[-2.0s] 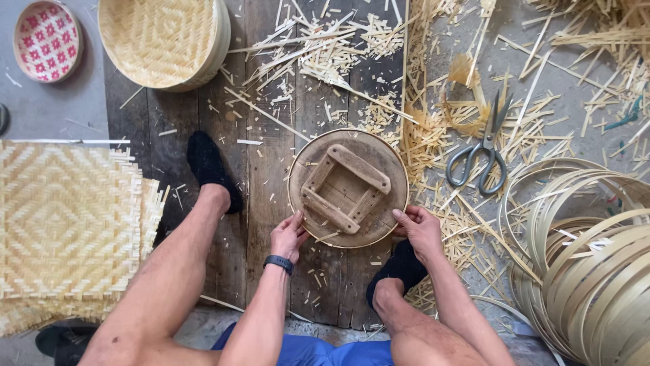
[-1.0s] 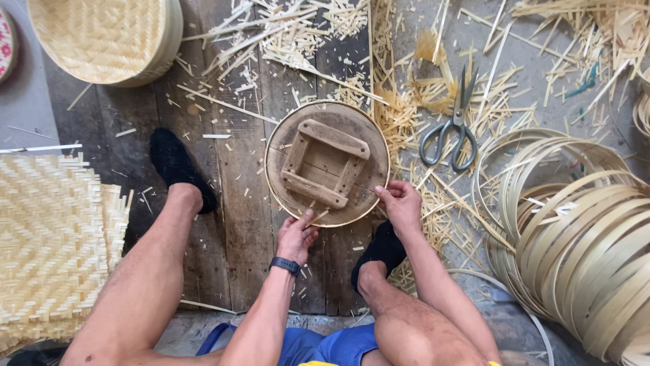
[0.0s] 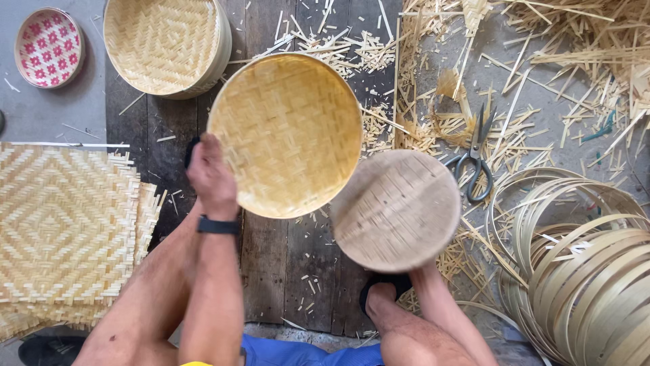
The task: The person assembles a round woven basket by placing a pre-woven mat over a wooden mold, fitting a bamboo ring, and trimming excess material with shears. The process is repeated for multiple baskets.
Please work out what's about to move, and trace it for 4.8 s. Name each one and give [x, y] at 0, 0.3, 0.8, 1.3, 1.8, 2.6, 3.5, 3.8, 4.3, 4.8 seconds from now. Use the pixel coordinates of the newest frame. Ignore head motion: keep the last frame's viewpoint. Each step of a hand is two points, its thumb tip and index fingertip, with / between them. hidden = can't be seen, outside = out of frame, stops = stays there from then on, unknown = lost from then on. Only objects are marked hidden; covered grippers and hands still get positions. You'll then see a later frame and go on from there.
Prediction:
round wooden mold: [396, 210] [383, 195] [370, 189] [356, 183] [356, 183] [356, 183] [356, 183] [356, 183] [356, 183] hidden
round woven basket: [285, 136] [325, 168] [339, 168] [337, 143] [147, 9] [165, 21] stops
woven bamboo mat: [61, 222] [61, 222] [61, 222] [61, 222] [61, 222] [61, 222] [43, 213] [27, 212] [63, 90] [327, 162]
left hand: [205, 139]/[220, 160] [263, 128]/[270, 137] [390, 217]/[380, 174] [334, 215]/[351, 194] [173, 76]/[180, 64] [173, 90]/[137, 53] [144, 226]/[88, 212] [95, 226]/[82, 220] [84, 156]/[76, 130] [274, 170]/[270, 165]
right hand: [436, 200]/[401, 183] [431, 208]/[395, 200] [405, 195]/[412, 206] [425, 205]/[426, 202] [404, 218]/[406, 213] [405, 214]/[401, 216] [369, 215]/[363, 218] [369, 215]/[364, 216] [391, 186]/[395, 165] [380, 176]/[386, 172]

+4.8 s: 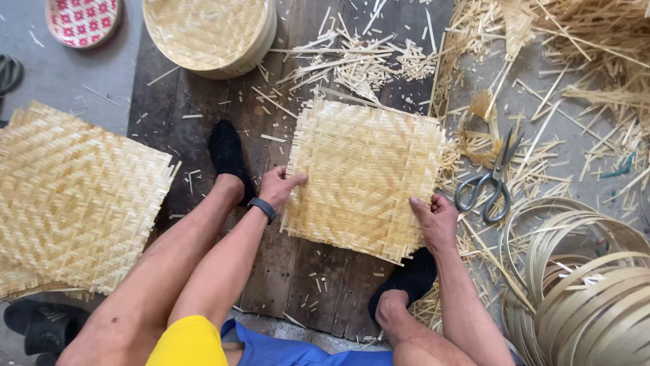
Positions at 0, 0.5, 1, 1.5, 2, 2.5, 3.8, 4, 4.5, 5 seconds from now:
woven bamboo mat: [364, 179] [367, 178] [377, 173] [366, 167] [381, 173] stops
bamboo ring: hidden hidden hidden hidden outside outside [526, 232] [502, 208] [477, 254] [447, 245]
left hand: [304, 178]/[299, 172] [310, 180]/[299, 179] [322, 198]/[315, 196] [309, 173]/[297, 170] [317, 160]/[286, 135] [319, 149]/[289, 127] [407, 133]/[429, 138] [409, 115]/[432, 139] [409, 182]/[407, 208] [400, 169]/[391, 196]
right hand: [413, 200]/[417, 197] [359, 218]/[366, 188] [362, 217]/[369, 191] [451, 208]/[471, 188] outside outside [587, 352]/[584, 336] [586, 316]/[573, 286] [503, 203]/[552, 205] [468, 191]/[505, 205]

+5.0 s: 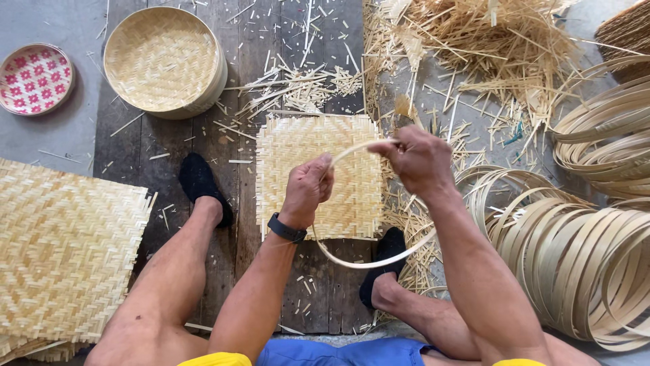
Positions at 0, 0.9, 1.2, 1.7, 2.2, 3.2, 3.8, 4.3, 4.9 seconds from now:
bamboo ring: [374, 203] [340, 173] [340, 166] [323, 156] [313, 186] [315, 192] [316, 195] [316, 189] [313, 190]
left hand: [323, 156]/[323, 179] [257, 145]/[268, 163] [257, 152]/[271, 167] [250, 166]/[260, 175] [259, 193]/[254, 189] [263, 200]/[256, 197] [261, 205]/[256, 202] [276, 161]/[265, 149] [303, 136]/[301, 136]
right hand: [371, 154]/[402, 162] [432, 137]/[403, 151] [417, 142]/[400, 153] [398, 155]/[387, 155] [364, 185]/[368, 179] [364, 185]/[370, 180] [365, 192]/[369, 188] [311, 241]/[305, 186] [308, 223]/[293, 205]

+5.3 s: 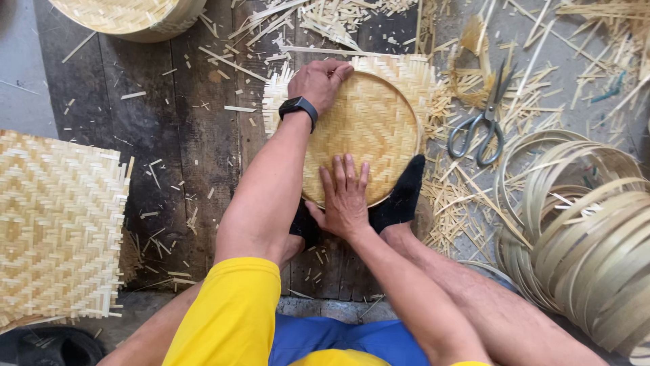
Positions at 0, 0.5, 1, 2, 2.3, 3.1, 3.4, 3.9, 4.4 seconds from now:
woven bamboo mat: [350, 128] [357, 134] [355, 154] [350, 157] [346, 163] [353, 162] [362, 149] [346, 158] [361, 182]
bamboo ring: [351, 138] [359, 143] [356, 156] [353, 158] [347, 164] [355, 162] [362, 152] [346, 161] [361, 190]
left hand: [353, 68]/[348, 67] [358, 74]/[355, 69] [359, 77]/[348, 90] [332, 79]/[312, 59] [282, 110]/[294, 129] [300, 107]/[302, 125] [282, 112]/[283, 113] [267, 139]/[275, 149] [246, 128]/[274, 118]
right hand: [312, 208]/[325, 168] [329, 163]/[336, 143] [394, 77]/[392, 75] [333, 70]/[340, 86] [303, 93]/[344, 106] [352, 87]/[357, 86] [521, 174]/[532, 167] [422, 183]/[423, 180] [497, 156]/[454, 145]

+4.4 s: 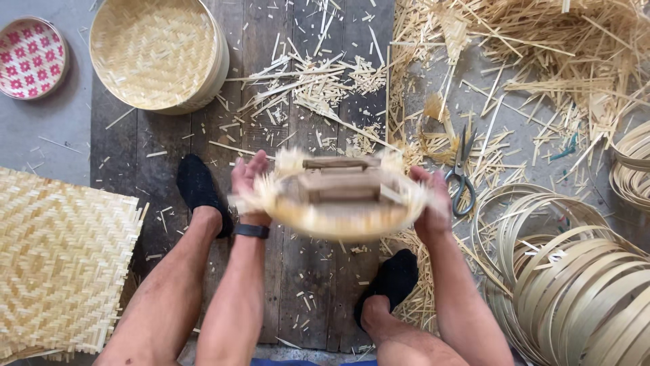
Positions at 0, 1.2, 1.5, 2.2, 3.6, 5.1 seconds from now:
round wooden mold: [340, 183] [349, 215] [353, 214] [339, 207] [334, 201] [335, 207]
woven bamboo mat: [340, 208] [348, 216] [352, 216] [337, 209] [332, 201] [333, 210]
bamboo ring: [340, 216] [348, 218] [351, 218] [336, 211] [332, 202] [333, 210]
metal shears: [458, 173] [458, 173] [458, 173] [446, 190] [398, 205] [409, 204]
left hand: [244, 166]/[267, 159] [333, 225]/[314, 190] [337, 221]/[318, 189] [372, 211]/[342, 176] [371, 210]/[339, 174] [360, 231]/[352, 188]
right hand: [443, 176]/[412, 172] [356, 213]/[363, 182] [360, 213]/[365, 184] [435, 215]/[449, 211] [404, 216]/[416, 216] [410, 215]/[427, 203]

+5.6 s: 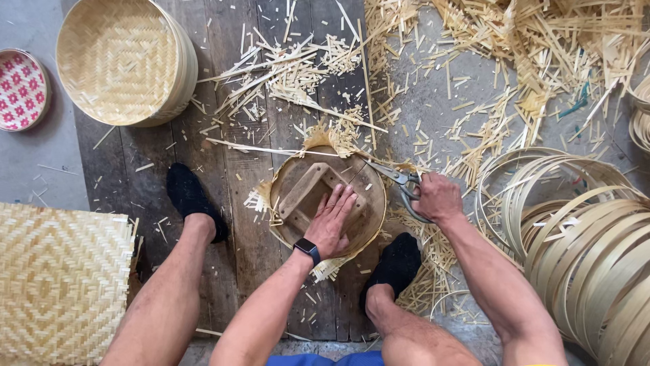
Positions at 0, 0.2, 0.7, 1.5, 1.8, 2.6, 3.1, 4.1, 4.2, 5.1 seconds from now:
round wooden mold: [327, 205] [328, 204] [320, 203] [322, 205] [325, 204] [318, 205] stops
woven bamboo mat: [325, 205] [326, 204] [318, 203] [321, 205] [324, 204] [316, 205] [315, 206] [311, 206] [310, 208] [314, 205]
bamboo ring: [327, 206] [328, 205] [320, 204] [322, 206] [325, 205] [318, 206] stops
metal shears: [400, 179] [389, 170] [410, 189] [380, 170] [395, 175] [376, 168] [367, 166] [360, 166] stops
left hand: [341, 236]/[353, 195] [340, 234]/[355, 194] [362, 200]/[318, 187] [364, 215]/[323, 186] [363, 225]/[330, 188] [344, 241]/[330, 196] [333, 246]/[329, 200] [349, 210]/[311, 173] [348, 213]/[312, 173] [341, 238]/[338, 187]
right hand: [410, 191]/[427, 189] [400, 183]/[411, 173] [409, 205]/[432, 190] [394, 180]/[404, 174] [404, 184]/[419, 177] [398, 176]/[402, 170] [390, 171]/[394, 162] [379, 181]/[386, 169] [382, 179]/[389, 173] [384, 170]/[389, 163]

